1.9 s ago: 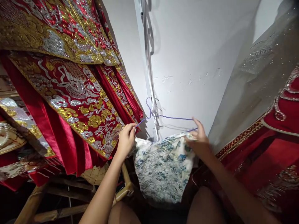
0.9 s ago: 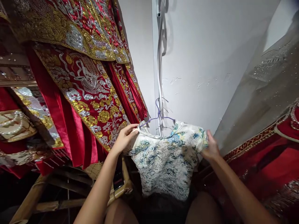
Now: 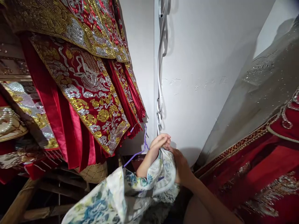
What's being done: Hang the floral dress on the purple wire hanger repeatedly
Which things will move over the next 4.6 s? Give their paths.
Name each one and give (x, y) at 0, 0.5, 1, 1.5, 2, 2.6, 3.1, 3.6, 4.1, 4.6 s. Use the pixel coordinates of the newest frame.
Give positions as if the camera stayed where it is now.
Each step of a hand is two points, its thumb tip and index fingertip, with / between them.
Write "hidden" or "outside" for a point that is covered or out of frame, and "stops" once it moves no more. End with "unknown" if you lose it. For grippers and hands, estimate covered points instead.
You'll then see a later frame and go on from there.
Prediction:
white and blue floral dress: (135, 193) (154, 151) (155, 160) (156, 162) (154, 160) (165, 148) (164, 151) (169, 154) (161, 147) (165, 151)
purple wire hanger: (143, 154) (161, 114) (165, 119) stops
left hand: (167, 137)/(170, 137) (143, 170)/(146, 167) (163, 187)/(160, 177) (159, 187)/(155, 177) (154, 185)/(150, 177) (164, 176)/(165, 181) (173, 181)/(170, 188) (168, 135)/(167, 130) (142, 122)/(142, 126) (135, 147)/(136, 142)
right hand: (167, 167)/(168, 146) (183, 133)/(183, 120) (175, 185)/(172, 183) (164, 168)/(167, 174) (166, 169)/(164, 177) (163, 173)/(160, 181) (169, 125)/(165, 130) (174, 136)/(171, 142) (166, 145)/(167, 153) (167, 156)/(168, 166)

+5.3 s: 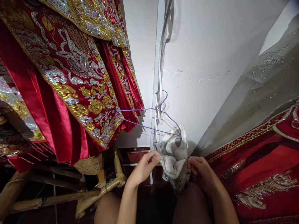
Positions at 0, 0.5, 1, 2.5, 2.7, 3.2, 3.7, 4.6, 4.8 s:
white and blue floral dress: (174, 159) (165, 183) (157, 182) (169, 159) (177, 156) (170, 152) (161, 150) (146, 179) (137, 154)
purple wire hanger: (155, 117) (155, 117) (155, 117) (168, 118) (166, 114) (160, 114) (162, 114) hidden hidden
left hand: (160, 157)/(160, 163) (165, 152)/(167, 153) (141, 192)/(134, 192) (144, 117)/(145, 116) (139, 118)/(138, 122) (140, 121)/(142, 122) (127, 121)/(127, 123) unknown
right hand: (185, 160)/(188, 171) (162, 163)/(158, 171) (170, 160)/(167, 159) (199, 138)/(195, 131) (201, 129)/(202, 130) unknown

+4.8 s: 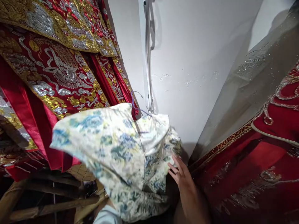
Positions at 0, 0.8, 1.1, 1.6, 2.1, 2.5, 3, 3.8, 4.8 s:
white and blue floral dress: (128, 159) (145, 158) (145, 159) (146, 157) (153, 142) (153, 142) (152, 143) (153, 149) (151, 153)
right hand: (179, 174)/(178, 158) (161, 172)/(161, 181) (152, 165)/(157, 178) (155, 170)/(165, 188) (159, 168)/(158, 180) (166, 171)/(165, 181) (157, 172)/(157, 182) (155, 165)/(159, 173) (155, 128)/(152, 120)

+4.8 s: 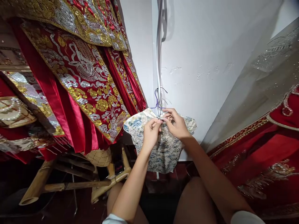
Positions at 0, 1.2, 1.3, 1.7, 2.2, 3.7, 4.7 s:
white and blue floral dress: (161, 142) (170, 144) (172, 145) (176, 149) (162, 163) (177, 180) (155, 148)
purple wire hanger: (158, 108) (158, 108) (158, 108) (158, 108) (158, 108) (158, 108) (165, 116)
left hand: (161, 121)/(163, 124) (158, 139)/(155, 136) (158, 132)/(148, 126) (146, 119)/(147, 116) (141, 138)/(141, 139) (170, 181)/(172, 180) (131, 132)/(133, 131)
right hand: (165, 120)/(162, 112) (200, 122)/(212, 123) (212, 131)/(222, 134) (230, 156)/(226, 157) (190, 162)/(192, 164) (179, 166)/(178, 167) (177, 127)/(180, 132)

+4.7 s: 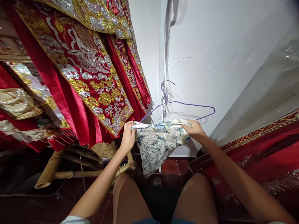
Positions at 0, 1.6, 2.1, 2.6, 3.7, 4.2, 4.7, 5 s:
white and blue floral dress: (159, 144) (164, 145) (166, 138) (150, 171) (148, 168) (152, 165) (171, 143) (162, 142)
purple wire hanger: (171, 112) (163, 104) (147, 113) (130, 139) (144, 139) (148, 137) (178, 101) (165, 102)
right hand: (182, 124)/(186, 129) (188, 126)/(183, 126) (205, 104)/(200, 105) (185, 148)/(177, 142) (191, 145)/(186, 150) (196, 142)/(189, 145) (223, 119)/(216, 119) (206, 114)/(199, 115)

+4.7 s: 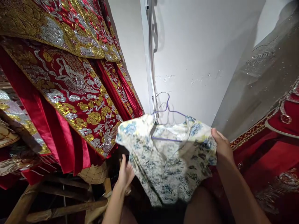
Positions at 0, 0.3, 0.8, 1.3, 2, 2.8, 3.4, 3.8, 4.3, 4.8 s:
white and blue floral dress: (166, 159) (157, 158) (153, 157) (150, 158) (163, 152) (159, 151) (161, 151) (160, 149) (159, 148) (166, 148)
purple wire hanger: (167, 115) (155, 118) (159, 120) stops
left hand: (127, 153)/(136, 151) (135, 170)/(135, 167) (143, 171)/(142, 169) (146, 174)/(144, 173) (167, 186)/(165, 177) (165, 178)/(167, 181) (162, 133)/(164, 134) (150, 121)/(150, 123) (152, 124)/(153, 126) (130, 142)/(129, 147)
right hand: (210, 129)/(205, 128) (195, 125)/(190, 126) (173, 165)/(172, 169) (153, 169)/(154, 174) (167, 176)/(168, 184) (162, 122)/(163, 129) (163, 135)/(164, 143) (165, 138)/(164, 145) (162, 136)/(164, 145) (166, 154)/(168, 163)

